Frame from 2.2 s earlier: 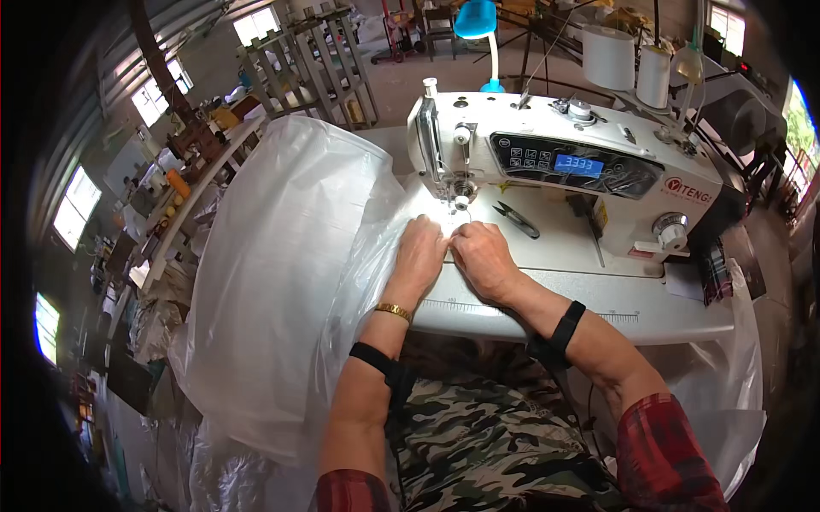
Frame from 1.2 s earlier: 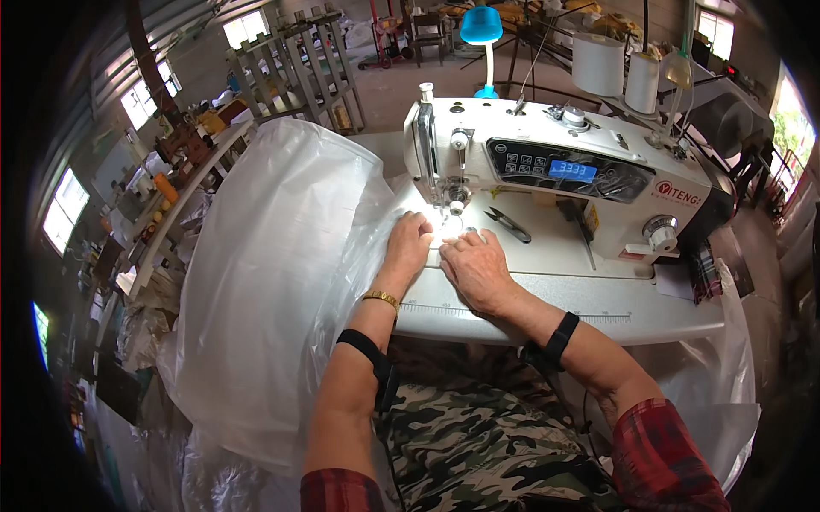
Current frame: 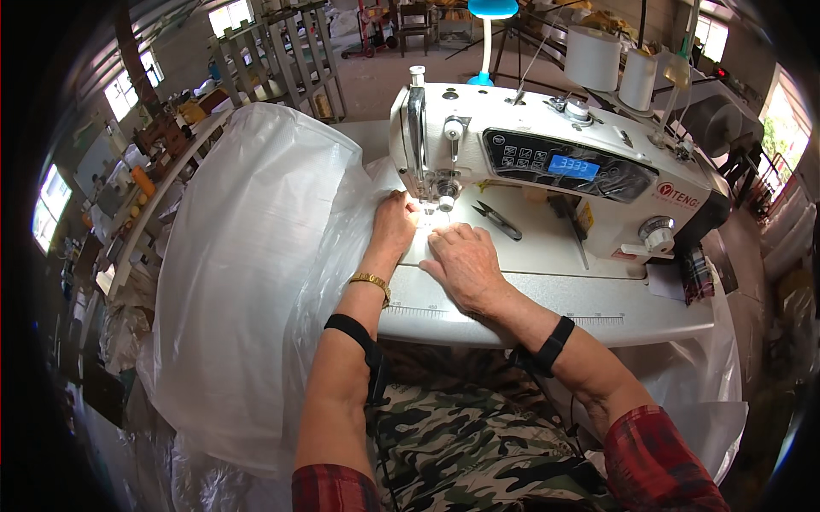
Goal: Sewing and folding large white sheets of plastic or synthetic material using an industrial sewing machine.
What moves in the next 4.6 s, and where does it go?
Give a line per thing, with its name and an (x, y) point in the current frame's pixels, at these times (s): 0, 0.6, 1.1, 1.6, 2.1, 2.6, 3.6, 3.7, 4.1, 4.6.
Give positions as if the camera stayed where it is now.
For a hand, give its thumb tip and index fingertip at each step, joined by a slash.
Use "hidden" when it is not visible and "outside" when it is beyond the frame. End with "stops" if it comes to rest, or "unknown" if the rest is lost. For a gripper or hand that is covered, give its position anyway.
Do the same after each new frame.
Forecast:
large white translucent plastic sheet: (259, 275) (259, 284) (243, 288) (284, 286) (261, 347) (288, 369) (305, 375) (305, 376) (307, 379) (299, 382)
left hand: (417, 207)/(411, 205) (405, 195)/(408, 191) (316, 171)/(322, 163) (264, 257)/(246, 254) (189, 378)/(182, 375) (321, 304)/(319, 285) (417, 391)/(413, 394) (416, 393)/(413, 396) (413, 410)/(408, 405) (407, 430)/(411, 401)
right hand: (424, 266)/(434, 240) (426, 259)/(438, 236) (428, 259)/(437, 236) (422, 264)/(432, 241) (427, 324)/(426, 302) (369, 393)/(376, 386) (409, 443)/(404, 437) (409, 445)/(405, 438) (410, 452)/(407, 443) (426, 272)/(424, 266)

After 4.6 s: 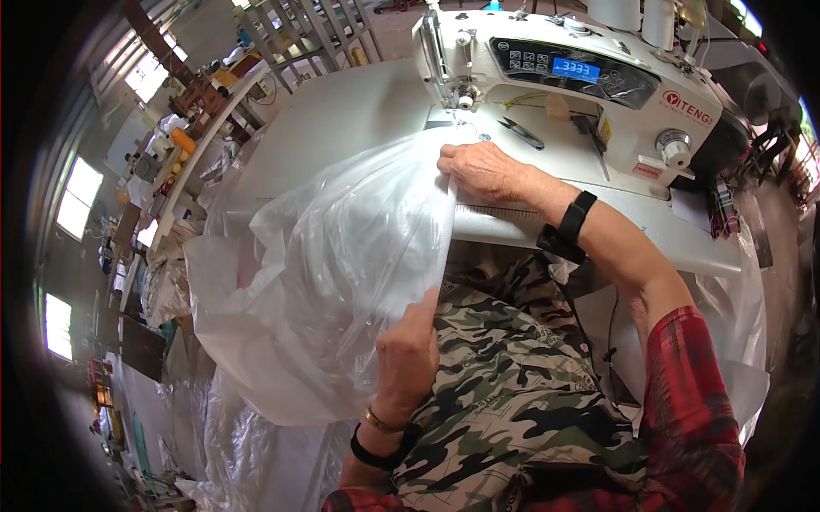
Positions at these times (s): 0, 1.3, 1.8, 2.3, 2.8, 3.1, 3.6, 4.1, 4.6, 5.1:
large white translucent plastic sheet: (331, 275) (345, 223) (334, 219) (331, 247) (336, 246) (346, 255) (347, 255) (337, 273) (334, 269) (341, 265)
left hand: (428, 324)/(434, 291) (434, 234)/(435, 226) (450, 181)/(450, 169) (359, 202)/(348, 184) (363, 197)/(352, 179) (357, 203)/(346, 186) (388, 325)/(374, 314) (292, 408)/(294, 411) (420, 354)/(409, 328) (405, 330)/(401, 327)
right hand: (456, 179)/(454, 174) (438, 198)/(444, 164) (462, 184)/(450, 164) (448, 235)/(457, 235) (429, 305)/(440, 318) (460, 323)/(458, 338) (457, 329)/(446, 332) (457, 325)/(448, 332) (449, 330)/(441, 335) (448, 340)/(442, 344)

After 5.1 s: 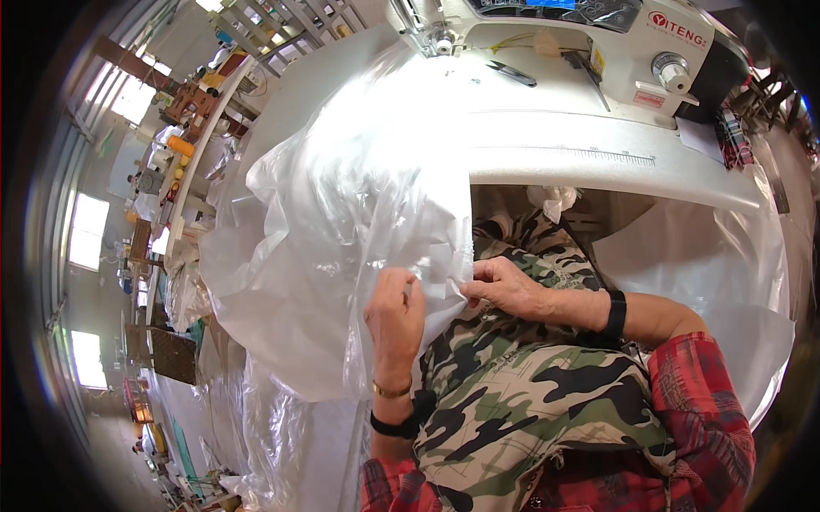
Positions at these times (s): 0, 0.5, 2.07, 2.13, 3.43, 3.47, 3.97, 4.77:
left hand: (415, 282)/(411, 279) (444, 285)/(437, 274) (436, 317)/(437, 310) (445, 322)/(446, 309) (452, 327)/(452, 314) (452, 328)/(452, 315) (445, 328)/(446, 319) (437, 332)/(434, 336)
right hand: (460, 289)/(455, 294) (458, 291)/(451, 293) (459, 299)/(451, 299) (458, 302)/(451, 301) (463, 326)/(459, 319) (462, 330)/(456, 323) (464, 309)/(460, 309) (461, 255)/(456, 244)

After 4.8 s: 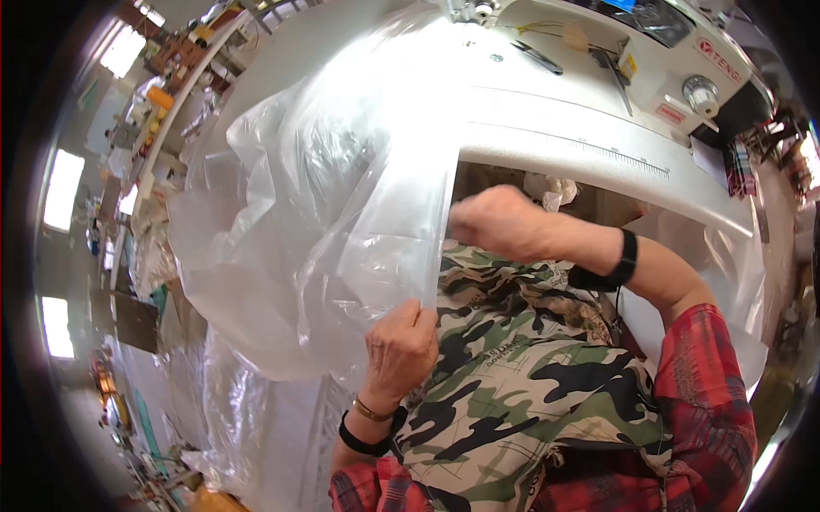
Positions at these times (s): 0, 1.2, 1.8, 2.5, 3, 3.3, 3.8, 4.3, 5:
large white translucent plastic sheet: (323, 205) (320, 235) (322, 236) (326, 208) (338, 178) (329, 168) (333, 142) (318, 135) (319, 169)
left hand: (428, 324)/(425, 328) (441, 283)/(433, 244) (446, 282)/(441, 246) (449, 276)/(452, 261) (455, 275)/(456, 271) (444, 264)/(444, 265) (441, 168)/(437, 171) (445, 89)/(438, 94) (347, 145)/(335, 119)
right hand: (459, 240)/(454, 228) (455, 244)/(461, 236) (453, 198)/(454, 187) (453, 154)/(426, 116) (454, 124)/(469, 102) (450, 128)/(464, 100) (442, 130)/(453, 85) (454, 104)/(450, 87) (452, 184)/(451, 177)

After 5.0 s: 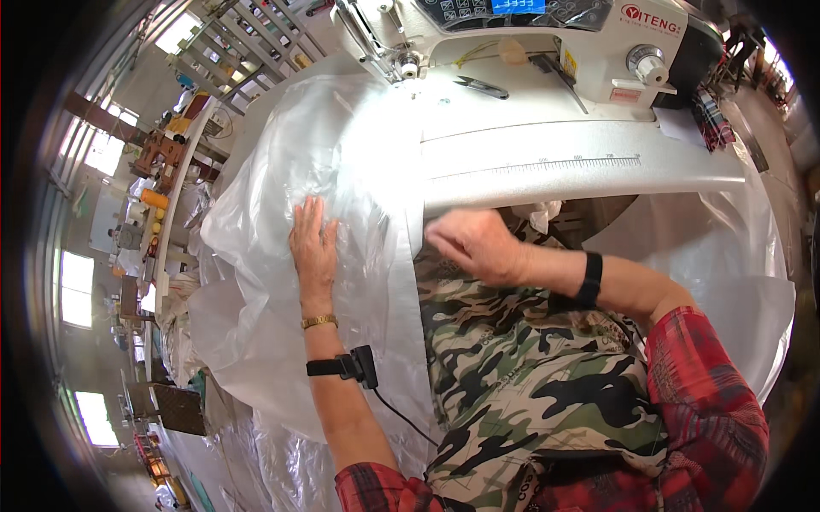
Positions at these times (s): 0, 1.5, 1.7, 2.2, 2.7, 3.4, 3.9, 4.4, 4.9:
large white translucent plastic sheet: (314, 250) (338, 260) (336, 268) (329, 285) (338, 280) (335, 283) (337, 280) (327, 291) (318, 293)
left hand: (333, 222)/(316, 200) (401, 311)/(387, 303) (382, 337)/(373, 340) (374, 366)/(385, 377) (417, 341)/(397, 335) (460, 318)/(460, 328) (468, 332)/(462, 329) (467, 332)/(465, 329) (433, 352)/(435, 353)
right hand: (431, 239)/(430, 231) (495, 323)/(499, 329) (487, 304)/(506, 290) (405, 313)/(399, 296) (444, 362)/(450, 369) (481, 360)/(473, 346) (486, 309)/(490, 302) (484, 365)/(489, 355) (470, 312)/(454, 298)

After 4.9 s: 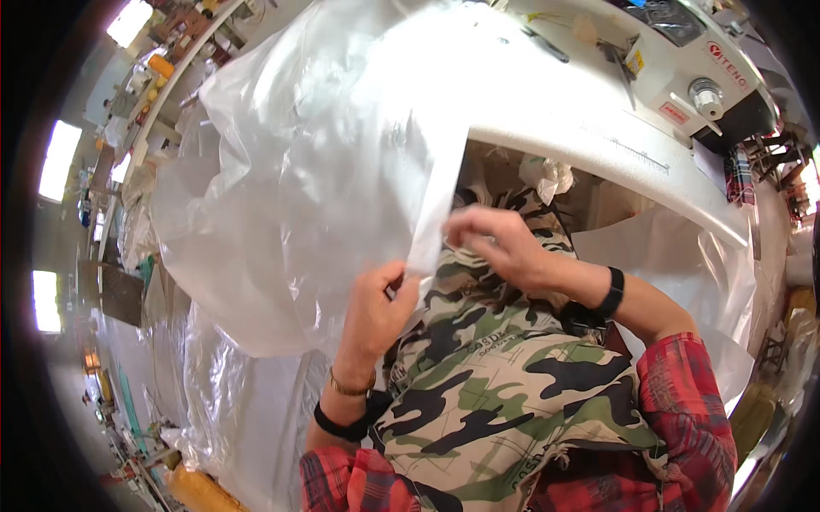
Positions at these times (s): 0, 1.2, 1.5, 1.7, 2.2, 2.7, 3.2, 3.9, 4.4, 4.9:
large white translucent plastic sheet: (310, 173) (309, 186) (307, 190) (306, 193) (324, 145) (327, 120) (330, 100) (326, 146) (317, 140) (330, 136)
left hand: (412, 276)/(412, 279) (419, 289)/(420, 268) (415, 297)/(416, 253) (414, 299)/(411, 246) (429, 283)/(441, 257) (425, 200)/(438, 188) (440, 88)/(439, 93) (429, 270)/(435, 254) (275, 240)/(278, 228) (463, 305)/(471, 286)
right hand: (463, 247)/(450, 227) (488, 93)/(471, 91) (474, 92)/(468, 86) (476, 89)/(465, 86) (467, 85)/(474, 74) (457, 86)/(468, 61) (454, 82)/(463, 59) (485, 159)/(492, 124) (458, 205)/(455, 214) (454, 206)/(452, 217)

